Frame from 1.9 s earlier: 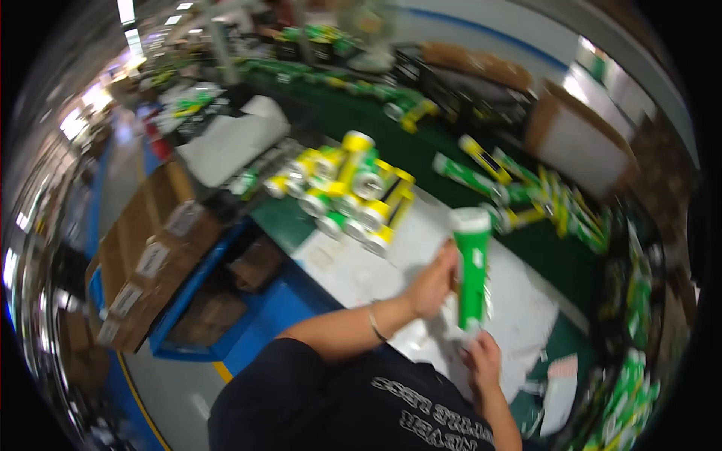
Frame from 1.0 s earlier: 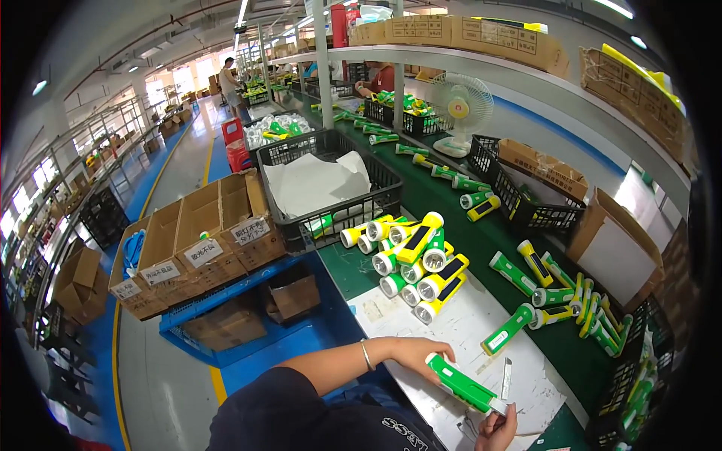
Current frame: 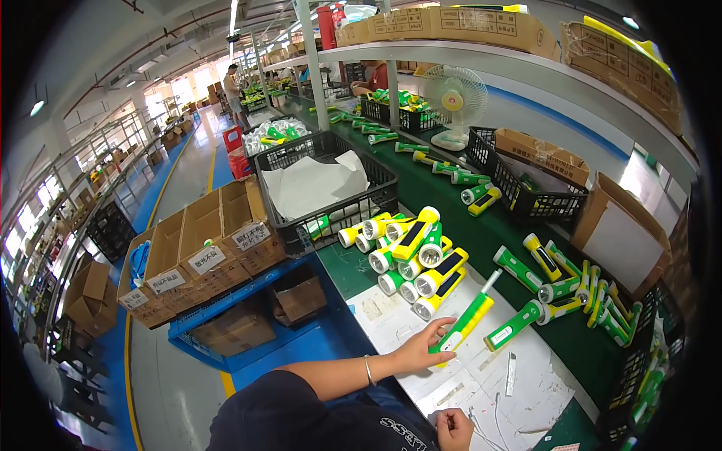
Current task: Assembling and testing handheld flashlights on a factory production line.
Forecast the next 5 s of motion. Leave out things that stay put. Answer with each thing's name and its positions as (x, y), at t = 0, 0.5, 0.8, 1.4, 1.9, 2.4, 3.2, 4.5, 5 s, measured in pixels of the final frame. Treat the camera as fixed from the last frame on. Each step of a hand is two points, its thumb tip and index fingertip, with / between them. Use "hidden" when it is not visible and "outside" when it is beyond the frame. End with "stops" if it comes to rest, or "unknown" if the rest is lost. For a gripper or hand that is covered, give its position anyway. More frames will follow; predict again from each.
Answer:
green and yellow flashlight: (463, 326) (458, 293) (370, 222) (442, 321) (480, 347) (466, 349) (453, 325) stops
green and yellow flashlight: (514, 325) (514, 325) (514, 325) (514, 325) (514, 325) (514, 325) (487, 346) (497, 386) (492, 379)
left hand: (452, 356)/(454, 321) (455, 328)/(441, 279) (393, 264)/(353, 215) (422, 344)/(438, 307) (449, 356)/(481, 338) (438, 360)/(463, 335) (472, 340)/(474, 337) (509, 363)/(515, 375) (511, 369)/(513, 363)
right hand: (442, 415)/(440, 418) outside (551, 423)/(552, 385) (554, 350)/(550, 341) (543, 344)/(526, 344) (524, 349)/(508, 348) (453, 391)/(468, 366) (488, 412)/(495, 417) (490, 400)/(499, 415)

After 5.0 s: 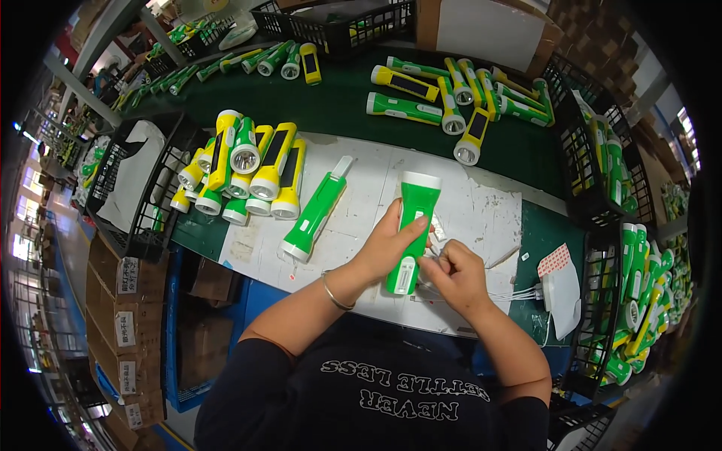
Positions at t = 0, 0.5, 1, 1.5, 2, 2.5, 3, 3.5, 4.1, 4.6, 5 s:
green and yellow flashlight: (412, 233) (423, 249) (405, 239) (434, 238) (438, 238) (430, 236) (444, 272) (430, 256) (429, 252) (453, 236) (610, 159)
white charging cable: (465, 281) (465, 281) (444, 263) (471, 267) (473, 275) stops
left hand: (421, 218)/(422, 206) (383, 268)/(397, 237) (404, 269)/(400, 232) (431, 268)/(423, 229) (427, 261)/(425, 223) (422, 264)/(417, 225) (439, 303)/(447, 266) (438, 263)/(440, 238) (434, 234)/(442, 239) (423, 230)/(435, 218) (404, 237)/(406, 212)
right hand: (424, 264)/(448, 273) (461, 278)/(461, 224) (432, 264)/(441, 252) (455, 253)/(454, 254) (454, 253)/(455, 256) (480, 248)/(483, 237) (473, 238)/(471, 241) (485, 213)/(468, 221) (422, 299)/(422, 304) (439, 294)/(445, 286) (621, 165)/(607, 175)

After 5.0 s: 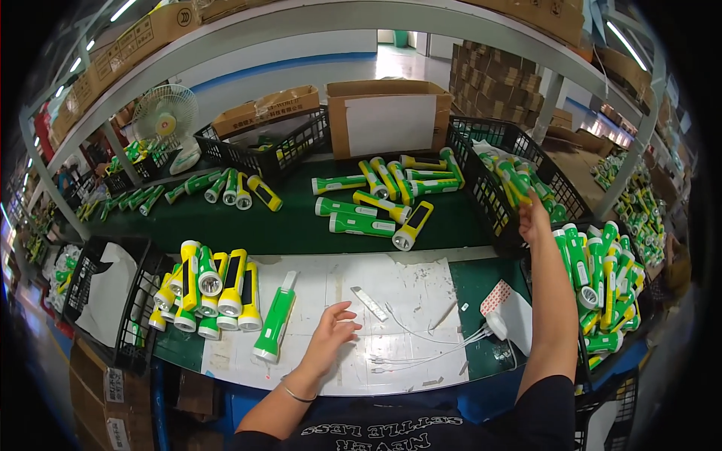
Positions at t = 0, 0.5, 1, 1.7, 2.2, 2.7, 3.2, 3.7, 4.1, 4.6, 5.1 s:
green and yellow flashlight: (413, 224) (414, 227) (377, 336) (372, 328) (372, 327) (369, 329) (372, 334) (350, 334) (345, 340) (347, 345) (353, 349)
flat metal blade: (369, 303) (369, 303) (369, 303) (369, 303) (369, 303) (369, 303) (369, 303) (369, 303) (367, 306) (373, 306) (373, 331)
left hand: (349, 326)/(347, 306) (366, 336)/(365, 317) (373, 319)/(389, 321) (368, 307)/(382, 314) (371, 313)/(375, 311) (346, 308)/(378, 316) (370, 321)/(374, 312) (337, 314)/(361, 317) (338, 322)/(343, 307) (344, 324)/(350, 311) (355, 338)/(352, 313)
right hand: (527, 188)/(518, 205) (397, 257)/(402, 231) (401, 308)/(403, 288) (397, 345)/(401, 344) (384, 358)/(392, 355) (369, 364)/(390, 356) (383, 336)/(406, 339) (402, 305)/(404, 300) (376, 314)/(381, 307) (397, 324)/(402, 317) (386, 336)/(382, 337)

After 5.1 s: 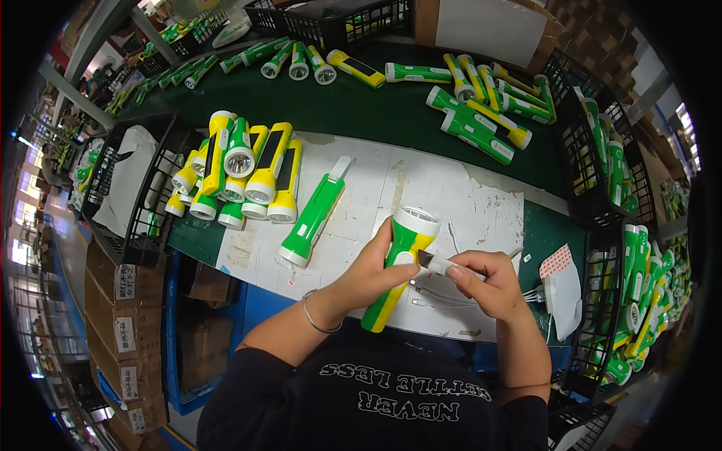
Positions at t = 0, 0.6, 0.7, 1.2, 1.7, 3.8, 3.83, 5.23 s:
green and yellow flashlight: (399, 268) (401, 271) (400, 271) (403, 251) (417, 253) (602, 140) (612, 145) hidden
green and yellow flashlight: (477, 138) (477, 138) (477, 138) (477, 138) (477, 138) (477, 138) (477, 138) (468, 212)
flat metal blade: (446, 267) (442, 267) (453, 254) (442, 230) stops
left hand: (416, 265)/(416, 228) (433, 278)/(419, 224) (431, 274)/(417, 226) (415, 272)/(430, 224) (365, 256)/(378, 229) (422, 236)/(417, 201) (422, 237)/(419, 203) (436, 209)/(449, 212)
right hand: (452, 274)/(444, 270) (451, 272)/(441, 270) (464, 259)/(451, 256) (449, 270)/(451, 220) (469, 288)/(476, 231) (597, 163)/(604, 178) (601, 168)/(611, 180) (447, 268)/(468, 252)

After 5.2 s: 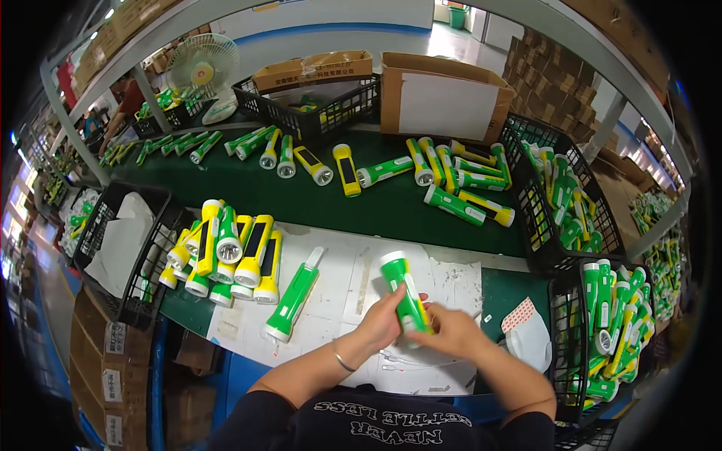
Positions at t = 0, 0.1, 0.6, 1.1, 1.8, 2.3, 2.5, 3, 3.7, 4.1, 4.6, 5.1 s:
green and yellow flashlight: (406, 297) (407, 306) (395, 321) (394, 322) (380, 314) (400, 319) (398, 320) (396, 324) (386, 309) (401, 309) (400, 310) (378, 278)
white charging cable: hidden hidden (434, 346) (427, 342) (425, 346) (425, 346) (425, 346) (425, 346) (423, 332) stops
left hand: (399, 287)/(412, 288) (399, 289)/(414, 292) (399, 303)/(412, 308) (397, 303)/(406, 306) (367, 291)/(388, 291) (408, 312)/(402, 295) (408, 324)/(405, 304) (347, 337)/(353, 317) (391, 334)/(380, 307) (404, 332)/(393, 301) (402, 330)/(392, 301) (389, 305)/(376, 279)
right hand: (412, 336)/(432, 320) (406, 350)/(420, 338) (427, 343)/(428, 342) (427, 345)/(425, 347) (387, 392)/(396, 388) (407, 335)/(429, 336) (433, 317)/(445, 307) (432, 345)/(435, 302) (415, 322)/(417, 317) (421, 322)/(420, 320) (419, 321)/(419, 319) (413, 334)/(418, 326)

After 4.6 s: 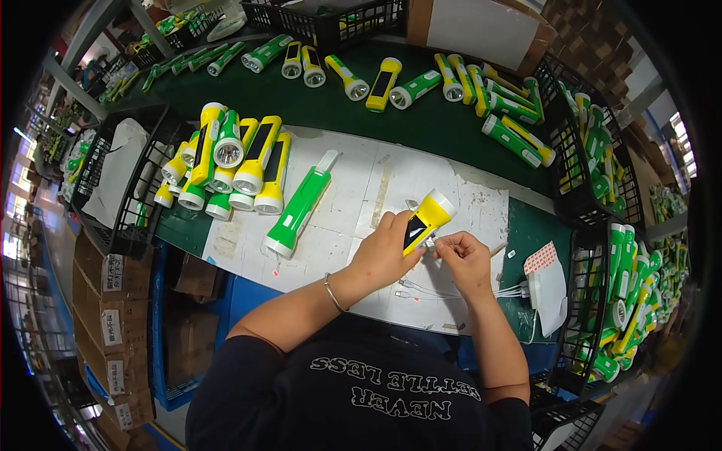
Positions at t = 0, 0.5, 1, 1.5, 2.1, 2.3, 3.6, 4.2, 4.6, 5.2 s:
green and yellow flashlight: (417, 230) (396, 191) (606, 148) hidden hidden hidden hidden hidden hidden hidden
green and yellow flashlight: (511, 141) (511, 141) (511, 141) (516, 153) (393, 268) (379, 264) (418, 233) (402, 237) (415, 240) (397, 232)
left hand: (420, 253)/(410, 218) (408, 222)/(394, 191) (412, 224)/(418, 203) (418, 231)/(423, 215) (438, 213)/(447, 216) (428, 206)/(439, 210) (419, 209)/(429, 215) (415, 222)/(416, 219) (378, 258)/(389, 231) (398, 264)/(394, 228)
right hand: (439, 245)/(438, 242) (432, 259)/(437, 250) (596, 170)/(607, 187) (530, 166)/(534, 153) (443, 245)/(435, 250) (417, 271)/(415, 279) (424, 270)/(433, 269) (428, 247)/(449, 258) (452, 268)/(455, 220) (417, 258)/(425, 248)

